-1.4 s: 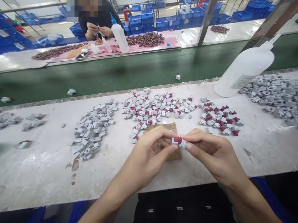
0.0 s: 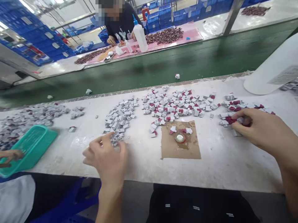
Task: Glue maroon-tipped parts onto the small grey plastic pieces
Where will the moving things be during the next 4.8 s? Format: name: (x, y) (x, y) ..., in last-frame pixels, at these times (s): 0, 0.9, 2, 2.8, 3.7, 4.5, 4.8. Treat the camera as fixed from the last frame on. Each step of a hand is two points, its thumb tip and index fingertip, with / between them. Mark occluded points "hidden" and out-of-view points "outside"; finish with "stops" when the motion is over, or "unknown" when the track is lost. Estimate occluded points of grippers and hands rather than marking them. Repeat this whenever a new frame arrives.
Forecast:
maroon-tipped part: (231, 120) (206, 137) (184, 138) (188, 144) hidden hidden hidden
small grey plastic piece: hidden (152, 143) (165, 144) (182, 143) hidden hidden hidden
left hand: (119, 140)/(115, 134) (154, 148)/(153, 142) (166, 145)/(166, 142) (187, 145)/(189, 141) (146, 121)/(143, 116) (123, 136)/(122, 136) (124, 133)/(121, 134)
right hand: (233, 123)/(233, 122) (211, 139)/(203, 136) (190, 139)/(182, 138) (191, 145)/(186, 141) (233, 120)/(233, 121) (210, 141)/(209, 138) (217, 144)/(210, 142)

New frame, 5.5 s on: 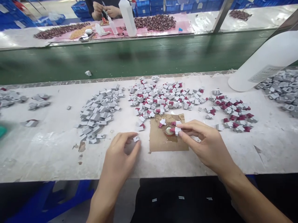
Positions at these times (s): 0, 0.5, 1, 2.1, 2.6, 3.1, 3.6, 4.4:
maroon-tipped part: (176, 131) (174, 132) (184, 128) (132, 117) hidden hidden hidden hidden
small grey plastic piece: (136, 139) (149, 135) (173, 128) hidden hidden hidden hidden hidden
maroon-tipped part: hidden hidden hidden hidden (230, 124) (212, 139) (195, 137) (192, 135)
small grey plastic piece: hidden hidden hidden hidden hidden (104, 140) (114, 132) (137, 140)
left hand: (138, 140)/(138, 137) (151, 137)/(154, 133) (179, 132)/(181, 126) (132, 120)/(130, 118) (104, 130)/(97, 124) (110, 139)/(109, 134) (117, 133)/(115, 129) (137, 143)/(134, 139)
right hand: (178, 131)/(174, 127) (178, 132)/(171, 129) (186, 128)/(184, 123) (218, 128)/(216, 123) (225, 124)/(222, 120) (211, 142)/(208, 136) (198, 140)/(191, 134) (196, 138)/(191, 134)

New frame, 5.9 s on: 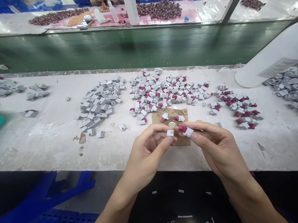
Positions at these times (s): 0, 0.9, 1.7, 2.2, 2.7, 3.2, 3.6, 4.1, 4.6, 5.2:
maroon-tipped part: (186, 130) (175, 123) hidden hidden hidden hidden hidden hidden hidden hidden
small grey plastic piece: (170, 133) (168, 123) hidden hidden hidden hidden hidden hidden hidden hidden
maroon-tipped part: hidden hidden (240, 123) (214, 124) (179, 126) (178, 125) (184, 126) (186, 134) (137, 104) hidden
small grey plastic piece: hidden hidden hidden hidden (118, 128) (150, 138) (173, 126) (177, 133) (132, 105) hidden
left hand: (175, 135)/(174, 132) (169, 124)/(172, 122) (107, 122)/(101, 110) (103, 119)/(100, 115) (120, 129)/(117, 127) (152, 140)/(152, 136) (179, 128)/(179, 123) (184, 135)/(186, 130) (138, 106)/(135, 104) (106, 116)/(105, 110)
right hand: (188, 132)/(185, 124) (194, 136)/(190, 116) (239, 125)/(238, 123) unknown

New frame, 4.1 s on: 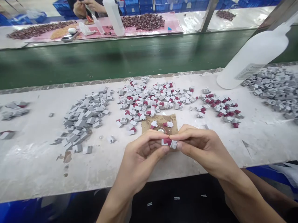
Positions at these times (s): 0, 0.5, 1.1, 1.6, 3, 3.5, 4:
maroon-tipped part: (171, 143) (124, 116) hidden hidden hidden hidden hidden
small grey plastic piece: (164, 142) (119, 117) hidden hidden hidden hidden hidden
maroon-tipped part: hidden hidden (205, 127) (188, 131) (166, 134) (168, 133) (168, 138)
small grey plastic piece: hidden hidden hidden hidden (131, 154) (148, 143) (161, 138)
left hand: (171, 144)/(172, 139) (126, 117)/(123, 115) (93, 130)/(92, 124) (99, 128)/(99, 129) (132, 156)/(133, 152) (152, 146)/(153, 139) (166, 141)/(170, 133)
right hand: (173, 144)/(167, 140) (218, 112)/(222, 109) (205, 129)/(204, 124) (185, 132)/(186, 128) (171, 135)/(163, 134) (171, 134)/(166, 131) (172, 139)/(167, 135)

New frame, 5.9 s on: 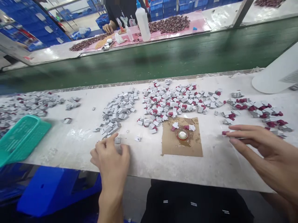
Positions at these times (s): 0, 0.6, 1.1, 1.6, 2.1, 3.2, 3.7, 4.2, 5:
maroon-tipped part: (227, 134) (207, 138) (187, 136) (197, 139) (196, 146) hidden hidden hidden hidden
small grey plastic piece: (118, 141) (131, 146) (144, 149) (183, 139) (188, 144) hidden hidden hidden hidden
small grey plastic piece: hidden hidden hidden hidden hidden hidden (114, 128) (116, 130) (135, 138)
left hand: (121, 143)/(117, 135) (134, 147)/(133, 145) (145, 150)/(143, 147) (190, 142)/(188, 137) (193, 148)/(198, 143) (141, 116)/(140, 113) (117, 129)/(114, 122) (117, 131)/(117, 130) (135, 139)/(131, 137)
right hand: (231, 140)/(228, 136) (212, 142)/(207, 138) (195, 138)/(185, 136) (199, 142)/(196, 134) (198, 148)/(194, 145) (243, 115)/(233, 110) (242, 121)/(240, 119) (217, 151)/(217, 147) (218, 149)/(209, 145)

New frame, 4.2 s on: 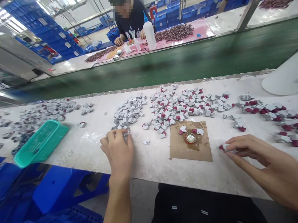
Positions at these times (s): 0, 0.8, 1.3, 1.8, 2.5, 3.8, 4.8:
maroon-tipped part: (224, 147) (220, 150) (221, 157) (219, 160) (195, 139) (202, 143) (149, 128)
small grey plastic piece: (126, 133) (144, 141) (164, 146) (164, 148) (163, 143) (194, 143) hidden
left hand: (126, 134)/(127, 133) (144, 142)/(140, 139) (164, 149)/(164, 144) (162, 150)/(165, 145) (163, 146)/(164, 143) (200, 144)/(205, 140) (154, 130)/(150, 129)
right hand: (227, 154)/(227, 150) (228, 152)/(219, 149) (231, 157)/(224, 159) (227, 166)/(222, 157) (204, 140)/(195, 139) (205, 143)/(200, 140) (263, 114)/(267, 111)

